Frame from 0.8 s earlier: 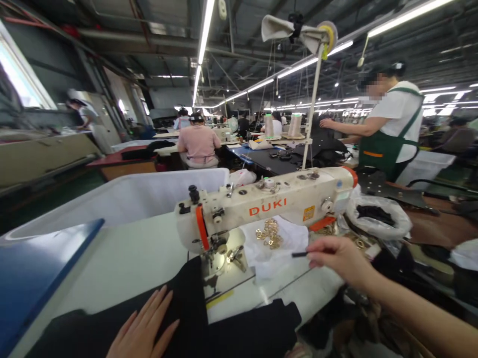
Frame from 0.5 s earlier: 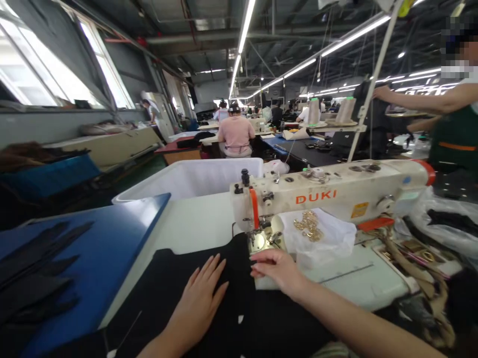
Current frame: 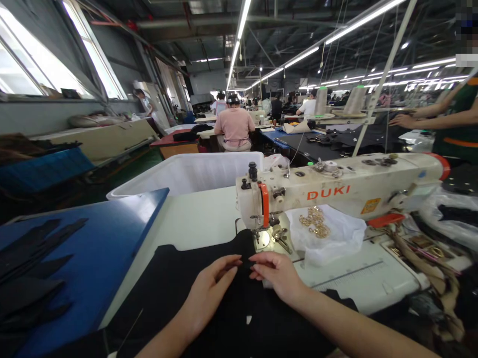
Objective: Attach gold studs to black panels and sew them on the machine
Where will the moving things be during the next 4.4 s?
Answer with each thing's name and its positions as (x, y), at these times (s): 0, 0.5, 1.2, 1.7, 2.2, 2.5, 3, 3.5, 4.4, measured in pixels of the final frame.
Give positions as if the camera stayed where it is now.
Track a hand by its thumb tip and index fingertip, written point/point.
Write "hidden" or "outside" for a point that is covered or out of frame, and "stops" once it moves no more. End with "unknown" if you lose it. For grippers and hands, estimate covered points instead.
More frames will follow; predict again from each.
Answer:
small black fabric strip: (246, 262) (238, 227) (235, 239) (235, 240) (237, 248) (241, 252) (242, 255) (240, 259) (239, 263)
small gold metal fitting: hidden hidden hidden (305, 225) (276, 250) (252, 246) (246, 253) (240, 260) (243, 260)
left hand: (237, 270)/(241, 260) (240, 233)/(237, 238) (236, 245)/(233, 249) (235, 246)/(233, 249) (236, 251)/(236, 254) (237, 254)/(238, 255) (241, 259)/(243, 259) (241, 259)/(235, 258) (244, 263)/(242, 262)
right hand: (250, 266)/(248, 262) (257, 271)/(249, 267) (292, 216)/(293, 213) (304, 229)/(300, 227) (280, 252)/(275, 251) (250, 248)/(252, 248) (247, 251)/(246, 256) (244, 259)/(245, 253) (243, 259)/(247, 259)

